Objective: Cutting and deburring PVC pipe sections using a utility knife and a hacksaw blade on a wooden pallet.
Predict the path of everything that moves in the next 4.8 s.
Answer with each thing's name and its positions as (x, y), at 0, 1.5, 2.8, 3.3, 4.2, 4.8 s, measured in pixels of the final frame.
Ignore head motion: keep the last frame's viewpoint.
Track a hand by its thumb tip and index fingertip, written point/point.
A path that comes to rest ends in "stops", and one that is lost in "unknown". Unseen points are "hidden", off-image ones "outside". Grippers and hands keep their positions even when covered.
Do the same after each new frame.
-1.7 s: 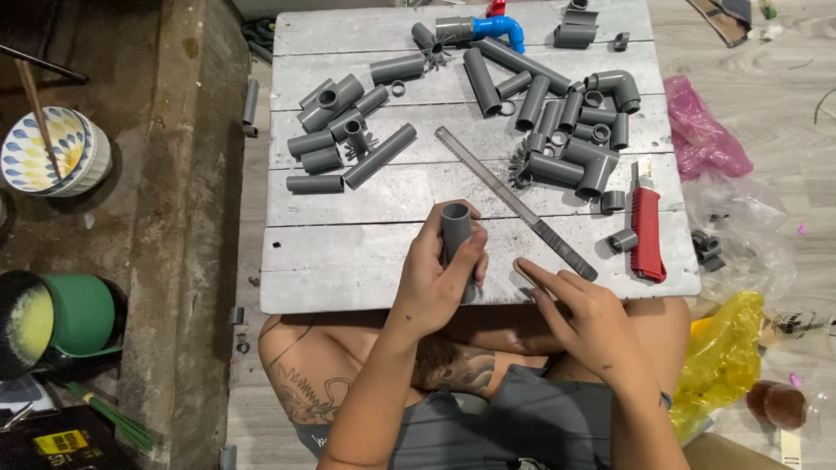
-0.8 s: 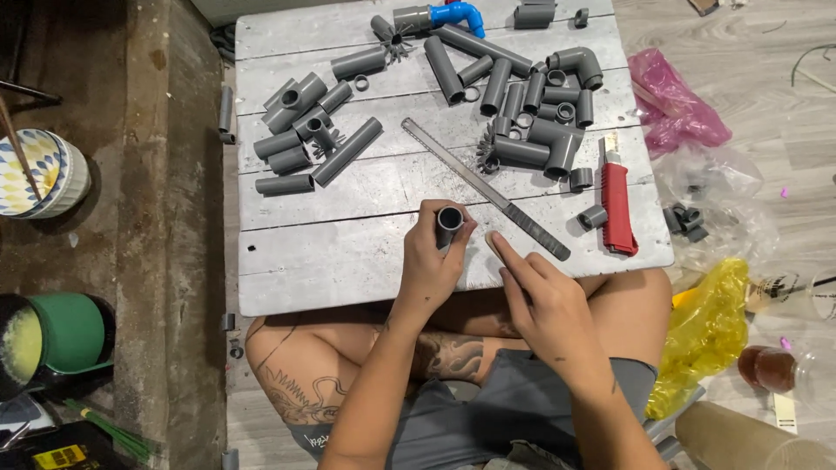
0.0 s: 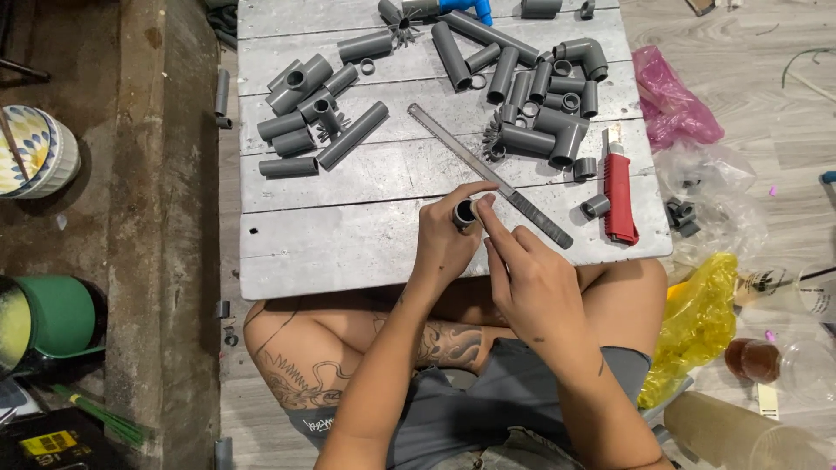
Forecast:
gray PVC pipe section: (465, 217) (454, 210) (451, 206) (451, 207) (450, 209) (461, 236)
wooden sanding stick: (489, 235) (484, 239) (481, 232) (479, 231) (474, 230) (535, 288)
left hand: (490, 201)/(502, 188) (464, 210)/(488, 216) (473, 199)/(486, 211) (471, 199)/(486, 212) (469, 200)/(483, 215) (485, 239)/(474, 207)
right hand: (494, 240)/(477, 202) (490, 249)/(472, 209) (480, 245)/(460, 215) (486, 253)/(461, 220) (489, 257)/(462, 222) (532, 291)/(518, 252)

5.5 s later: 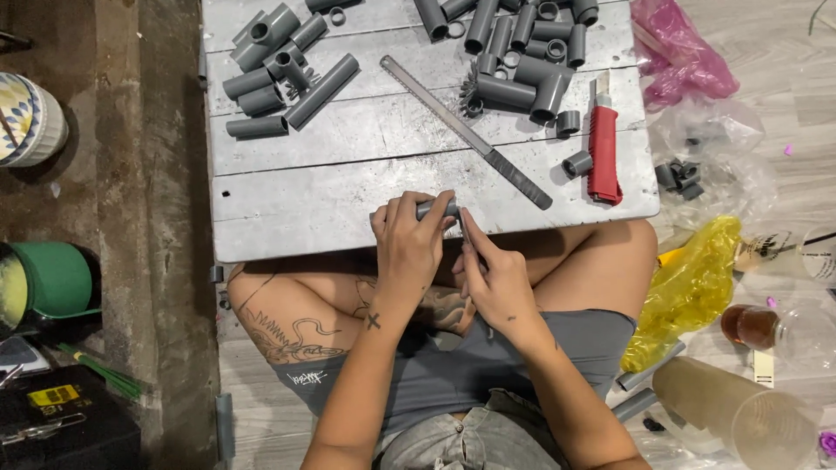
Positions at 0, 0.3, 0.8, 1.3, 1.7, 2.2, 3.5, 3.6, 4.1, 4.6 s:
gray PVC pipe section: (426, 210) (423, 210) (423, 212) (422, 210) (421, 211) (424, 208) (383, 208) (385, 203) (376, 194) (370, 216)
wooden sanding stick: (475, 261) (464, 263) (463, 267) (461, 269) (502, 283) (507, 280) (526, 249) (538, 234) (514, 154) (522, 169)
left hand: (451, 216)/(452, 195) (452, 215)/(450, 196) (451, 216)/(450, 199) (450, 214)/(450, 195) (462, 218)/(450, 199) (459, 214)/(452, 196) (407, 203)/(391, 169) (403, 204)/(385, 170) (377, 202)/(334, 174) (399, 203)/(377, 185)
right hand: (472, 250)/(465, 210) (467, 248)/(462, 206) (464, 247)/(457, 207) (457, 250)/(456, 215) (496, 266)/(488, 225) (497, 273)/(487, 230) (520, 259)/(508, 215) (533, 252)/(523, 206) (521, 179)/(516, 148) (500, 182)/(510, 168)

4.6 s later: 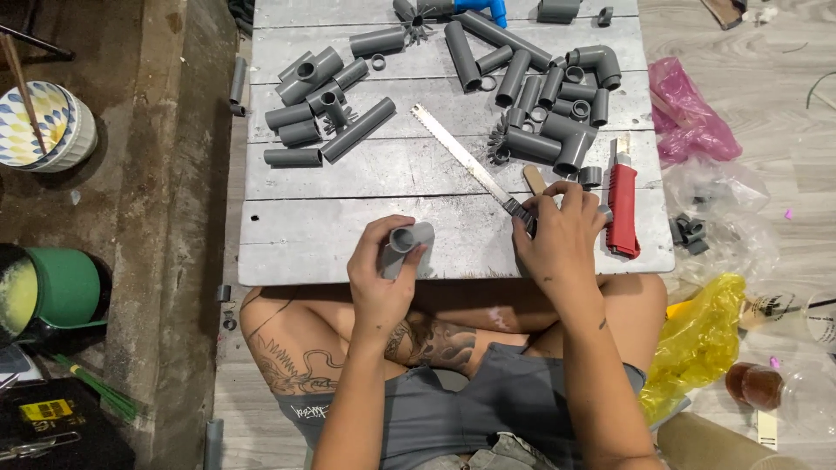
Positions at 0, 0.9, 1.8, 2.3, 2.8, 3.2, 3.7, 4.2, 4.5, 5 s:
gray PVC pipe section: (397, 252) (427, 218) (402, 209) (417, 228) (434, 220) stops
hacksaw blade with taped handle: (486, 179) (511, 217) (525, 233) (505, 231) (460, 223) (459, 215) (457, 210) (460, 214) stops
left hand: (426, 241)/(407, 222) (436, 219)/(436, 214) (414, 222)/(353, 166) (429, 236)/(416, 214) (448, 225)/(445, 207) stops
right hand: (518, 223)/(530, 212) (527, 272)/(534, 247) (539, 290)/(548, 264) (526, 287)/(533, 279) (488, 285)/(493, 286) (480, 274)/(484, 287) (477, 272)/(480, 286) (480, 276)/(484, 289) stops

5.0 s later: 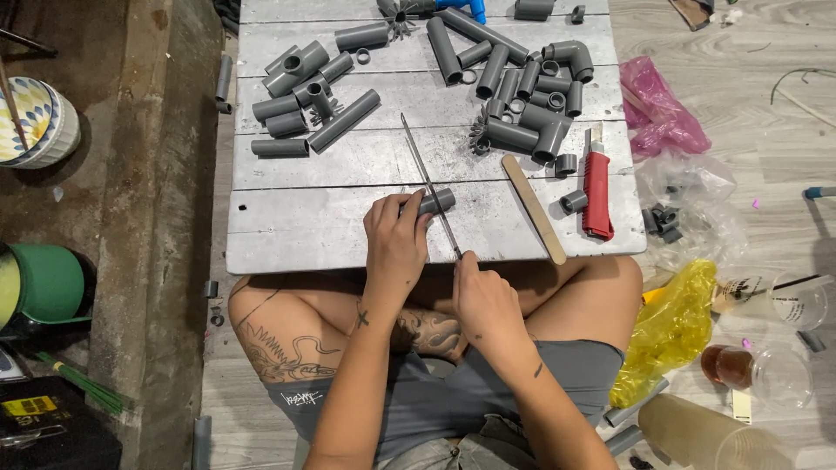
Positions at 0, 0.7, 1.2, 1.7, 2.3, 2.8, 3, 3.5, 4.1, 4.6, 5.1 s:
gray PVC pipe section: (418, 208) (430, 206) stops
hacksaw blade with taped handle: (439, 206) (454, 199) (440, 206) (438, 206) (457, 202) (465, 202) (466, 201) (467, 209) (471, 220) (478, 194) (459, 195)
left hand: (428, 214)/(423, 192) (425, 216)/(424, 196) (431, 216)/(425, 196) (434, 219)/(424, 195) (430, 215)/(427, 200) (447, 213)/(441, 190) stops
right hand: (461, 263)/(466, 270) (475, 257)/(478, 271) (461, 262)/(464, 280) (461, 262)/(464, 280) (474, 262)/(480, 277) (483, 263)/(486, 281) (482, 262)/(486, 282) (485, 270)/(490, 285) (493, 278)/(498, 293) (496, 253)/(510, 261) (485, 254)/(491, 271)

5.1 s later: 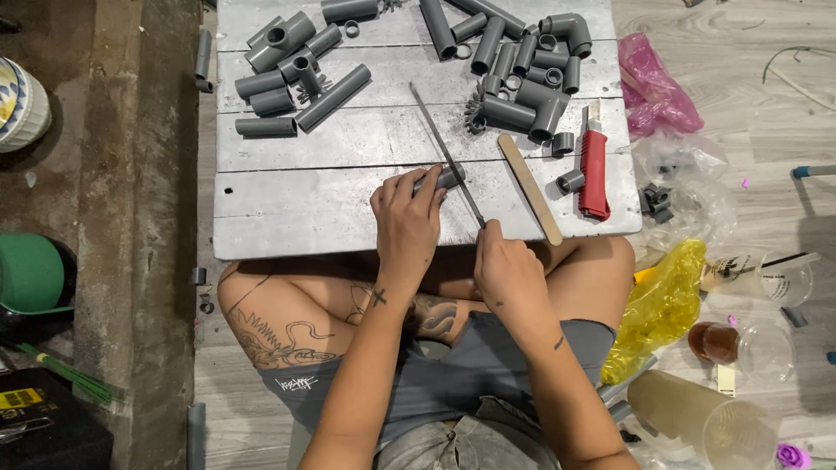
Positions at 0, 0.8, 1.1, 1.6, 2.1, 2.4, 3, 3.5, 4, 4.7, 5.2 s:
hacksaw blade with taped handle: (456, 175) (455, 176) (468, 198) (446, 153) (451, 168) (459, 157) (461, 177) (470, 198) (473, 206) (491, 240) (447, 155)
right hand: (484, 235)/(489, 253) (482, 252)/(486, 243) (495, 281)/(501, 269) (474, 236)/(479, 218) (480, 242)/(485, 234) (490, 215)/(503, 231) (493, 235)/(499, 246) (499, 261)/(505, 277) (504, 279)/(511, 283) (523, 315)/(528, 311) (479, 232)/(483, 226)

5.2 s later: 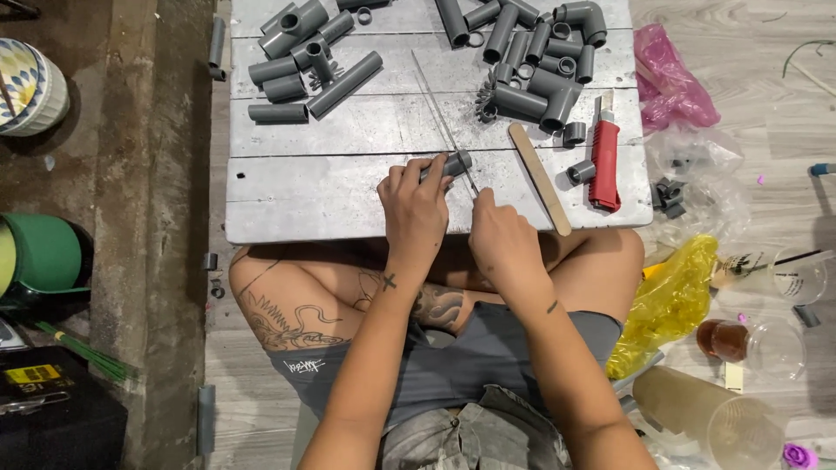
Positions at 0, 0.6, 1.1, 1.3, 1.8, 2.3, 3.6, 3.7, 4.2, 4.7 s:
hacksaw blade with taped handle: (453, 141) (497, 225) (500, 226) (501, 227) (496, 220) (473, 190) (472, 187) (483, 206) (444, 136) (480, 207)
right hand: (484, 219)/(487, 214) (528, 287)/(529, 306) (538, 287)/(531, 253) (541, 287)/(534, 248) (542, 294)/(523, 256) (524, 278)/(500, 228) (524, 289)/(503, 229) (534, 310)/(515, 252) (488, 237)/(470, 173) (532, 313)/(512, 250)

